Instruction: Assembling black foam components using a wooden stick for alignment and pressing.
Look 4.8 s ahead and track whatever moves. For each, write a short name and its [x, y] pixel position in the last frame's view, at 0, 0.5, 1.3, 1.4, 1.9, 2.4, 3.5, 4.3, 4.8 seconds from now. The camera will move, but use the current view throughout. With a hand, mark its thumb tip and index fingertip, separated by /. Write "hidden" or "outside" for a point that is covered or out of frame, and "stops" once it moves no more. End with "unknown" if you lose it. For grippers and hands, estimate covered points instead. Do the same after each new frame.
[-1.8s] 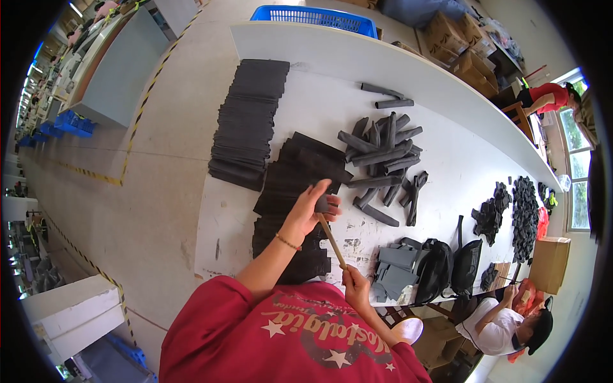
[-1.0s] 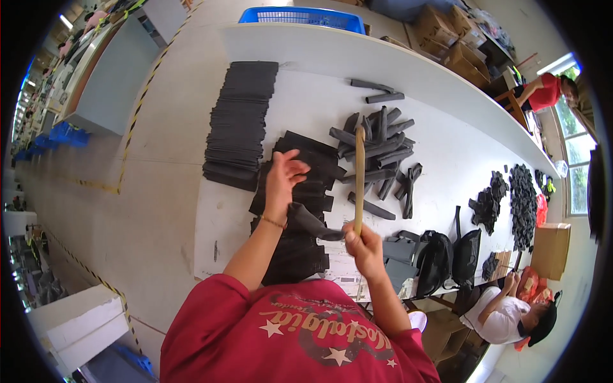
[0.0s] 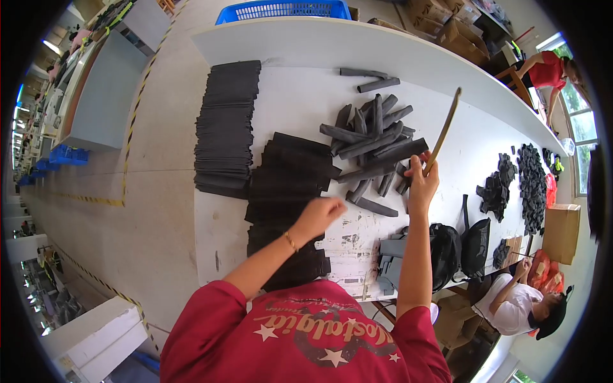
wooden stick: [442, 134] [374, 187] [326, 192] [312, 200] [316, 234] [312, 240] [357, 191] [444, 138] [383, 145]
dark gray fabric sleeve: [385, 161] [369, 148] stops
dark gray fabric sleeve: hidden [306, 159] [326, 193] [316, 205] [302, 213] [287, 198] [309, 219] [373, 213] [343, 210]
left hand: [345, 209]/[342, 208] [324, 169]/[325, 169] [311, 173]/[290, 157] [304, 182]/[311, 180] [294, 177]/[298, 181] [276, 176]/[289, 190] [282, 178]/[292, 186] [352, 250]/[350, 264] [351, 188]/[349, 186]
right hand: [417, 156]/[419, 155] [387, 220]/[388, 214] [349, 225]/[348, 233] [333, 232]/[334, 241] [330, 257]/[329, 254] [333, 272]/[331, 271] [333, 243]/[345, 224] [412, 164]/[402, 168] [360, 188]/[358, 192]

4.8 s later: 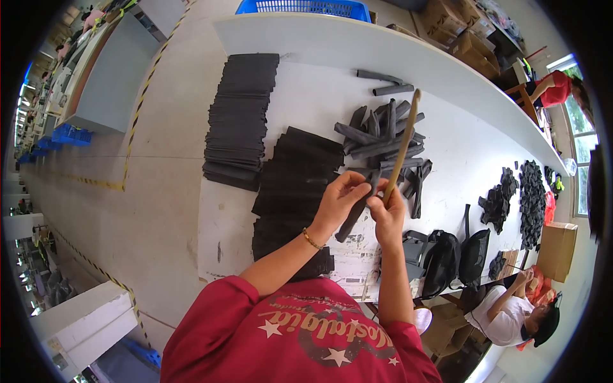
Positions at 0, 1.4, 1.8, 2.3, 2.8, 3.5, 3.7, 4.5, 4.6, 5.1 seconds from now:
wooden stick: [402, 148] [369, 189] [370, 189] [369, 190] [317, 184] [326, 229] [323, 228] [381, 159] [403, 159] [382, 145]
dark gray fabric sleeve: [357, 209] [402, 163] stops
dark gray fabric sleeve: hidden [331, 160] [332, 160] [332, 162] [318, 186] [313, 198] [309, 195] [350, 206] [360, 203] [349, 201]
left hand: [368, 187]/[366, 185] [329, 159]/[331, 155] [330, 160]/[334, 157] [332, 164]/[335, 161] [318, 182]/[326, 180] [284, 149]/[299, 147] [302, 179]/[315, 187] [350, 207]/[351, 210] [353, 224]/[352, 234] [352, 183]/[356, 187]
right hand: [377, 188]/[375, 192] [395, 215]/[393, 209] [397, 215]/[395, 209] [395, 217]/[393, 210] [338, 220]/[334, 209] [336, 261]/[334, 261] [333, 256]/[330, 260] [356, 203]/[359, 201] [375, 191]/[378, 190] [365, 194]/[366, 200]

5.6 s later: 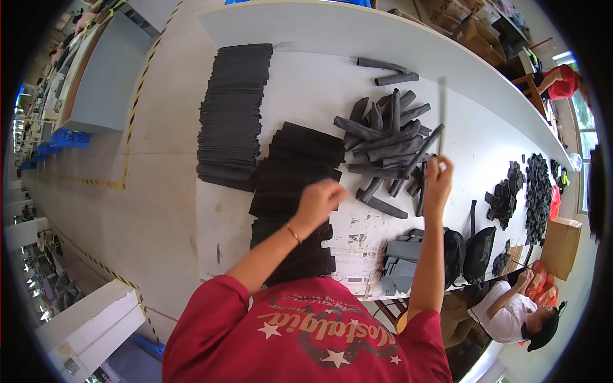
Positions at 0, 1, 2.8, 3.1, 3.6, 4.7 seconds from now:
wooden stick: [442, 124] [377, 187] [376, 218] [397, 161] [390, 122] [508, 156]
dark gray fabric sleeve: hidden [328, 158] [314, 190] [326, 149] [336, 152] [369, 263]
left hand: [346, 194]/[341, 194] [337, 163]/[338, 160] [304, 180]/[307, 181] [327, 145]/[321, 143] [343, 149]/[341, 146] [352, 278]/[350, 287]
right hand: [433, 160]/[435, 158] [406, 213]/[406, 207] [376, 254]/[372, 254] [378, 193]/[374, 196] [374, 159]/[373, 157] [458, 165]/[448, 164]

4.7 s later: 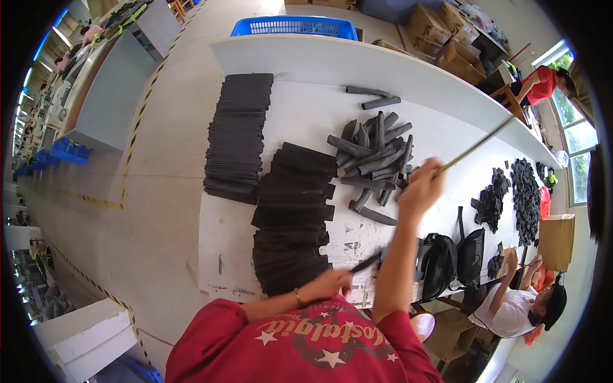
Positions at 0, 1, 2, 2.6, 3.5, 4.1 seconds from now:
wooden stick: [473, 146] [386, 172] [368, 198] [361, 193] [369, 203] [372, 207]
dark gray fabric sleeve: [365, 263] [341, 231] [366, 207] stops
left hand: [351, 276]/[349, 287] [344, 198]/[346, 196] [328, 175]/[327, 173] [331, 177]/[331, 173] stops
right hand: [432, 161]/[424, 162] [359, 209]/[355, 216] [387, 224]/[387, 220] [387, 215]/[386, 210] [399, 224]/[399, 221] [403, 232]/[403, 226]

